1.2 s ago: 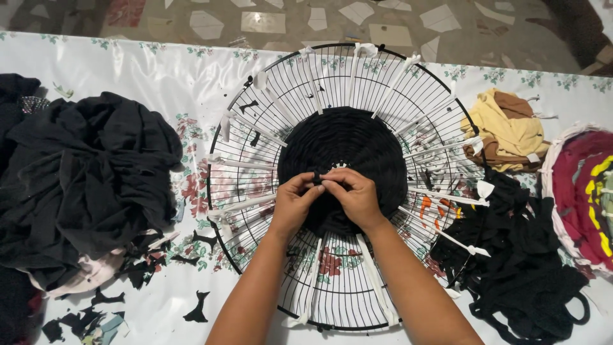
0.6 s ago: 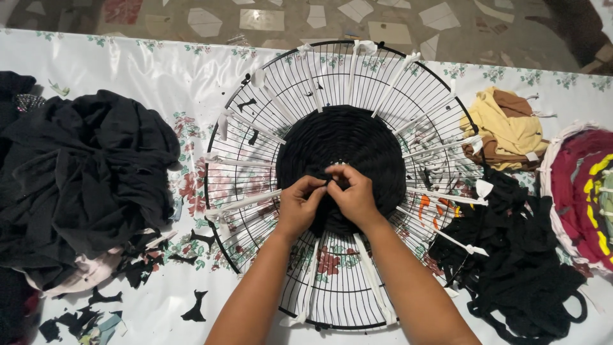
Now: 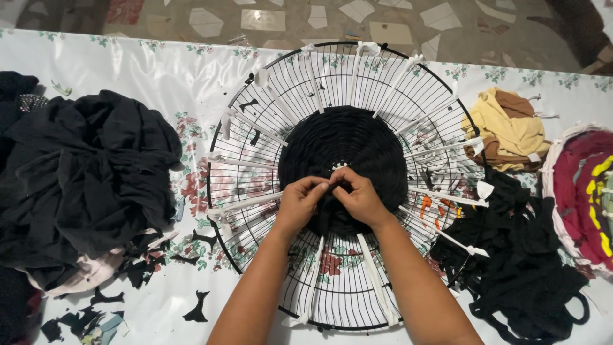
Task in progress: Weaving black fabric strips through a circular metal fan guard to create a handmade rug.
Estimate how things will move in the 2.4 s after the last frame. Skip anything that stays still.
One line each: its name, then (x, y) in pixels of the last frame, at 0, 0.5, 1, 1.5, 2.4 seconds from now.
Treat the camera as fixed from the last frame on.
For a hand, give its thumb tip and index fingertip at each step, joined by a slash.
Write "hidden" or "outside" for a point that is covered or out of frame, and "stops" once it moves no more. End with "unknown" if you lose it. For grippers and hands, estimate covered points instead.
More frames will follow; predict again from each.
black fabric strip: (328, 189) (328, 196) (319, 183) (343, 190) (330, 172)
left hand: (325, 184)/(329, 184) (328, 194)/(329, 198) (277, 160)/(283, 159) (328, 190)/(328, 192) (262, 161)/(269, 176)
right hand: (333, 187)/(332, 183) (333, 200)/(330, 196) (350, 191)/(348, 187) (359, 187)/(357, 179) (363, 164)/(365, 158)

